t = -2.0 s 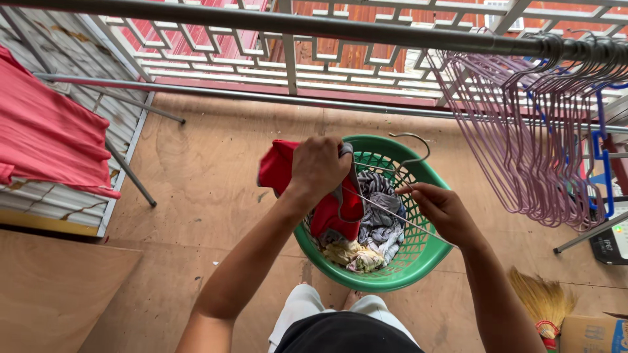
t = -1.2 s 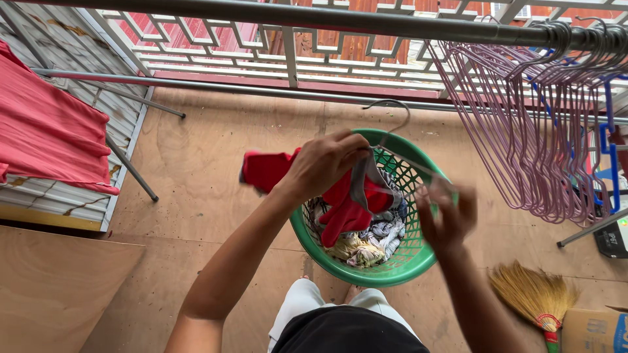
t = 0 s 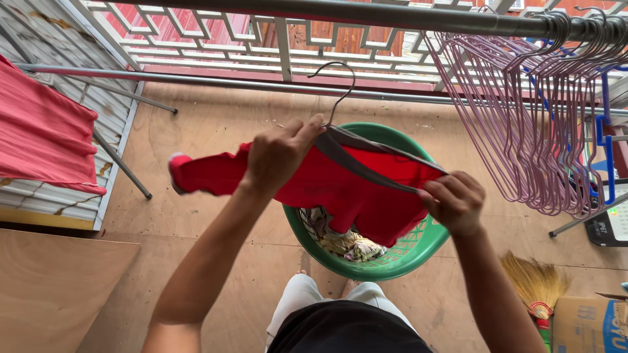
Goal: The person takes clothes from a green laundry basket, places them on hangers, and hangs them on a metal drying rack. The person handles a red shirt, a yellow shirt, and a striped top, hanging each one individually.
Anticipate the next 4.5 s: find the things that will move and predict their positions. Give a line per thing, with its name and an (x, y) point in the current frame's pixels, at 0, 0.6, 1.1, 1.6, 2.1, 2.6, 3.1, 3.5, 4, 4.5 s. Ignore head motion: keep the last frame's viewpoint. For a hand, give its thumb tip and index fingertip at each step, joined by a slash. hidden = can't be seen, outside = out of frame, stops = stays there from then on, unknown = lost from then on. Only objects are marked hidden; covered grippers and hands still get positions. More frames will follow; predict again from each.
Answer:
red shirt with gray trim: (334, 186) (326, 181) (328, 185) (336, 176) (346, 173) (343, 184) (328, 179) (323, 173) (353, 157) (335, 123)
pink wire hanger: (329, 132) (357, 136) (333, 133) (380, 119) (394, 110) (362, 119) (337, 103) (322, 96) (394, 72) outside
left hand: (321, 132)/(319, 117) (344, 142)/(347, 129) (326, 135)/(327, 128) (290, 141)/(280, 137) (223, 101)/(215, 124) (317, 129)/(310, 128) (289, 111)/(289, 111) (271, 100)/(275, 100) (281, 101)/(278, 96) (207, 62)/(201, 54)
right hand: (416, 188)/(429, 186) (376, 172)/(387, 158) (409, 142)/(414, 145) (448, 136)/(452, 142) (476, 136)/(472, 141) (433, 144)/(432, 144) (446, 160)/(445, 144) (463, 151)/(455, 145) (468, 112)/(463, 104) (480, 36)/(482, 36)

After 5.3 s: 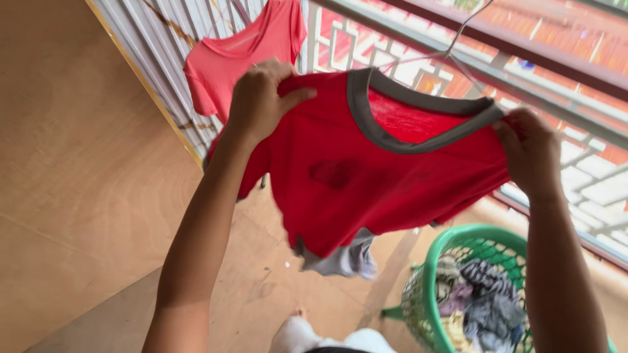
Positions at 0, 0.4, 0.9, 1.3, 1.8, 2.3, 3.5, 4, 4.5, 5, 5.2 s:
red shirt with gray trim: (358, 172) (345, 179) (348, 191) (350, 205) (330, 212) (298, 138) (237, 74) (236, 114) stops
pink wire hanger: (444, 64) (406, 116) (392, 143) (396, 153) (356, 165) (306, 96) (270, 12) hidden hidden hidden hidden
left hand: (315, 89)/(291, 77) (293, 128)/(289, 121) (293, 139)/(286, 137) (299, 134)/(301, 131) (346, 158)/(343, 159) (302, 104)/(300, 101) (266, 30)/(261, 14) (352, 150)/(357, 136) (455, 251)/(464, 243) (501, 245)/(507, 238) (518, 246)/(522, 238)
right hand: (499, 124)/(505, 124) (461, 156)/(462, 156) (451, 179)/(452, 173) (432, 201)/(429, 190) (362, 229)/(361, 215) (294, 169)/(295, 147) (306, 115)/(309, 107) (403, 202)/(411, 196) (617, 339)/outside outside outside

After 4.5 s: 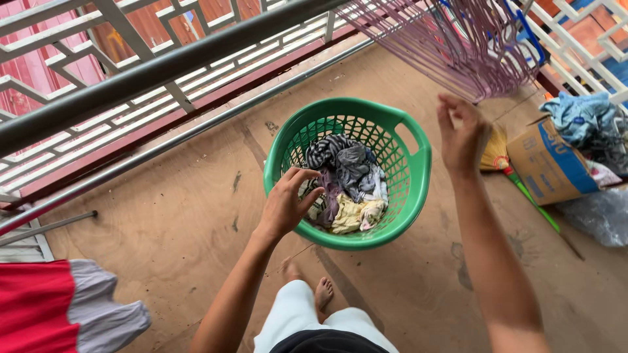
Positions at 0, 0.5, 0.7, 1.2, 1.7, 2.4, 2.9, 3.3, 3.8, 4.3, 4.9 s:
pink wire hanger: hidden hidden hidden (424, 10) (426, 94) (418, 117) (389, 107) (399, 77) (395, 95) (386, 88) (391, 100)
yellow shirt with animal print: (355, 214) (355, 214) (355, 214) (355, 214) (355, 214) (384, 158) (405, 127) (389, 121) (382, 120) (383, 119) (356, 134)
left hand: (322, 190)/(317, 176) (333, 139)/(328, 128) (339, 123)/(334, 113) (392, 106)/(382, 99) (382, 159)/(373, 156) (383, 163)/(376, 163) (389, 138)/(370, 123) (373, 145)/(352, 132) (341, 123)/(336, 120) (376, 95)/(360, 84) (272, 127)/(255, 111)
right hand: (440, 106)/(442, 97) (446, 49)/(451, 49) (440, 37)/(448, 34) (452, 23)/(456, 20) (443, 96)/(436, 94) (431, 122)/(433, 121) (402, 131)/(405, 117) (395, 107)/(401, 97) (392, 103)/(399, 98) (377, 128)/(388, 115) (394, 122)/(399, 112)

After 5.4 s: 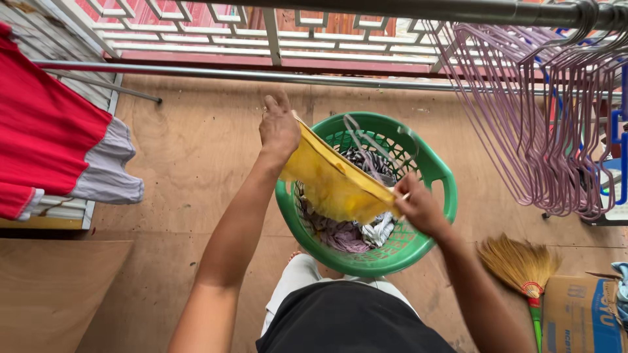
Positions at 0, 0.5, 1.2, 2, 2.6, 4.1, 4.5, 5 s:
pink wire hanger: (388, 167) (396, 193) (372, 195) (383, 170) (388, 159) (343, 127) (359, 101) (390, 115)
yellow shirt with animal print: (334, 181) (317, 170) (330, 176) (324, 162) (306, 184) (332, 173) (345, 163) (354, 170)
left hand: (297, 119)/(283, 104) (310, 107)/(303, 109) (342, 120)/(335, 122) (366, 151)/(359, 141) (354, 146)/(333, 146) (319, 127)/(293, 141) (293, 125)/(277, 114) (257, 124)/(235, 127)
right hand: (396, 198)/(402, 191) (418, 209)/(415, 227) (383, 193)/(386, 209) (405, 170)/(407, 181) (342, 212)/(341, 200) (429, 133)/(432, 119) (443, 133)/(446, 132) (462, 149)/(460, 152)

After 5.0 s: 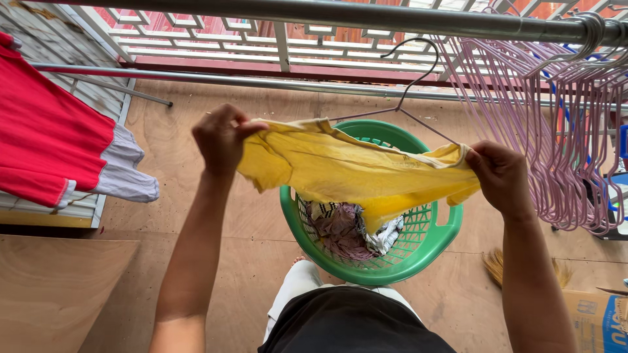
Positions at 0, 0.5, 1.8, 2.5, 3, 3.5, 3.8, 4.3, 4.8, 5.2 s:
pink wire hanger: (395, 118) (379, 126) (386, 132) (403, 135) (407, 108) (447, 66) (459, 58) (437, 49) (283, 73) (131, 45)
yellow shirt with animal print: (358, 172) (356, 180) (360, 163) (377, 183) (371, 170) (381, 141) (367, 144) (363, 161) (258, 149) (172, 150)
left hand: (264, 125)/(242, 127) (316, 135)/(312, 125) (393, 167)/(401, 148) (309, 134)/(296, 128) (300, 145)/(285, 123) (264, 112)/(242, 81) (215, 87)/(216, 82) (179, 97)/(168, 66) (107, 93)/(107, 102) outside/(0, 139)
right hand: (469, 153)/(466, 157) (463, 160)/(459, 162) (388, 220)/(401, 171) (473, 165)/(463, 157) (463, 156)/(467, 159) (507, 107)/(504, 106) (508, 103)/(505, 105) (492, 95)/(489, 93) (380, 84)/(384, 88) (292, 62)/(294, 66)

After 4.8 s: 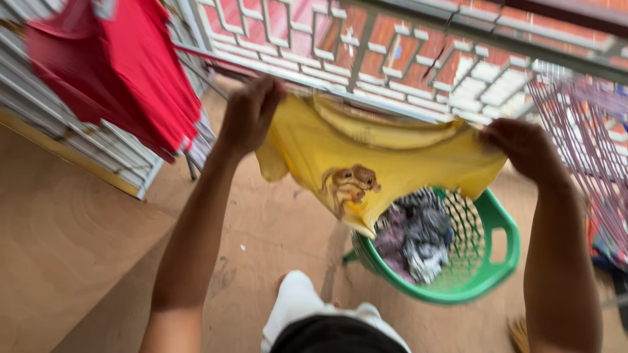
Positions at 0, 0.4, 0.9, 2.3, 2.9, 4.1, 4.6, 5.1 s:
pink wire hanger: (417, 103) (295, 50) (283, 30) (278, 84) (175, 70) hidden hidden hidden
yellow shirt with animal print: (368, 162) (309, 148) (295, 130) (311, 157) (230, 150) (182, 110) stops
left hand: (285, 83)/(278, 90) (165, 86)/(169, 97) (158, 55)/(152, 53) (201, 131)/(196, 130) (159, 96)/(162, 107) (225, 89)/(209, 68) (369, 147)/(369, 132) (439, 166)/(438, 155)
right hand: (485, 133)/(485, 137) (409, 96)/(408, 100) (390, 94)/(389, 92) (379, 87)/(378, 84) (301, 89)/(296, 71) (332, 151)/(329, 145) (497, 189)/(500, 182) (611, 181)/outside

